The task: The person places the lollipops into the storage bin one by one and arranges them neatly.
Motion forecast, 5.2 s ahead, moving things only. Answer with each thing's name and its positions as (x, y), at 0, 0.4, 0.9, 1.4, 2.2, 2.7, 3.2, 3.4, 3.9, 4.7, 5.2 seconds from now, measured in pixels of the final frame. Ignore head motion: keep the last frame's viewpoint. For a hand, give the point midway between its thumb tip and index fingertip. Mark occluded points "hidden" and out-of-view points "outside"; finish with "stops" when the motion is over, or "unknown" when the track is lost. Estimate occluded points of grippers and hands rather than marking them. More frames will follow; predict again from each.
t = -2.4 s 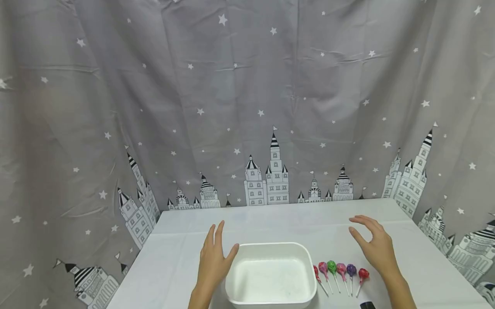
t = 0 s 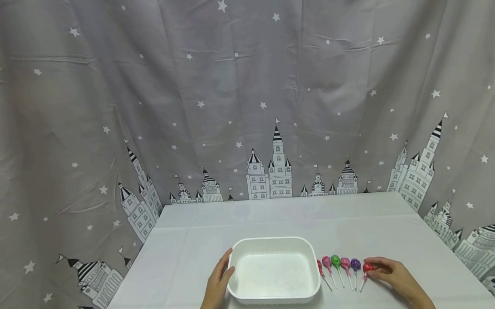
red lollipop: (367, 272) (366, 272) (367, 273) (367, 275) (359, 264) (341, 250) (318, 240) (310, 237) (289, 235) (262, 239) (250, 248)
right hand: (356, 265) (356, 266) (356, 266) (357, 269) (349, 256) (331, 244) (307, 235) (300, 232) (280, 231) (253, 234) (240, 242)

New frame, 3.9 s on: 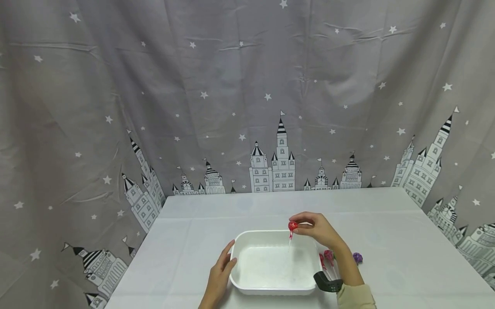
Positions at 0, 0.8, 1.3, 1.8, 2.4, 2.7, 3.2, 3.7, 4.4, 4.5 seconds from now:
red lollipop: (292, 229) (265, 233) (253, 241) (246, 247) (247, 251) (248, 253) (249, 258) (248, 260) (246, 262) (243, 262)
right hand: (283, 224) (256, 228) (243, 235) (237, 241) (238, 246) (238, 249) (240, 254) stops

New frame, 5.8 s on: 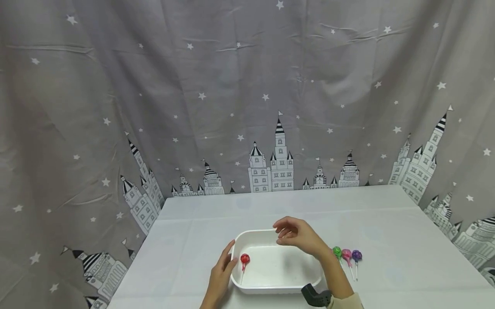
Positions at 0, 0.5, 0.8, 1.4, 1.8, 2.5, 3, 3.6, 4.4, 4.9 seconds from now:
purple lollipop: (357, 258) (357, 258) (357, 258) (356, 258) (355, 258) (356, 258) (355, 257) (356, 258) (351, 239) (334, 224)
right hand: (266, 233) (322, 228) (346, 238) (345, 256) (346, 257) (346, 258) (346, 257) (346, 257) (339, 235) (322, 221)

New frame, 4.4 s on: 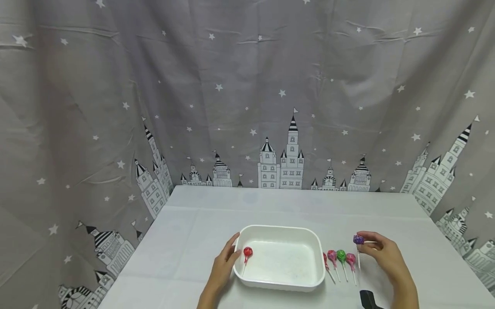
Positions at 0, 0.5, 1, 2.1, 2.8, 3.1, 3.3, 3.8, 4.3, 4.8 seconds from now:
purple lollipop: (358, 243) (343, 226) (302, 224) (259, 239) (257, 244) (257, 247) stops
right hand: (346, 238) (330, 222) (291, 221) (250, 236) (248, 243) (248, 246) (248, 247) (247, 248) (248, 247) (253, 243)

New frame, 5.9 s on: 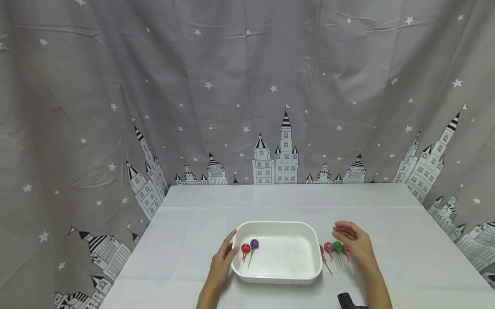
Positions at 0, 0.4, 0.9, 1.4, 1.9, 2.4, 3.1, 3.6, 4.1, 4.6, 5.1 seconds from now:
pink lollipop: (346, 252) (346, 252) (348, 250) (348, 251) (349, 251) (350, 251) (343, 243) (328, 230) (309, 221) (290, 222) (272, 228)
right hand: (324, 226) (336, 236) (334, 244) (335, 246) (335, 247) (337, 246) (331, 237) (319, 225) (298, 217) (279, 217) (261, 224)

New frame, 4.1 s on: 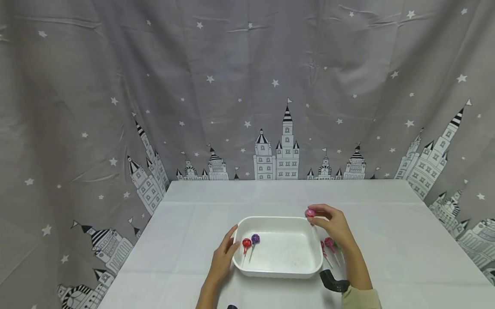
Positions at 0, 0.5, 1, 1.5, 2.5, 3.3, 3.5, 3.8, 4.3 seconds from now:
pink lollipop: (310, 216) (291, 217) (273, 223) (264, 233) (265, 241) stops
right hand: (299, 212) (280, 213) (262, 219) (254, 229) (254, 238) stops

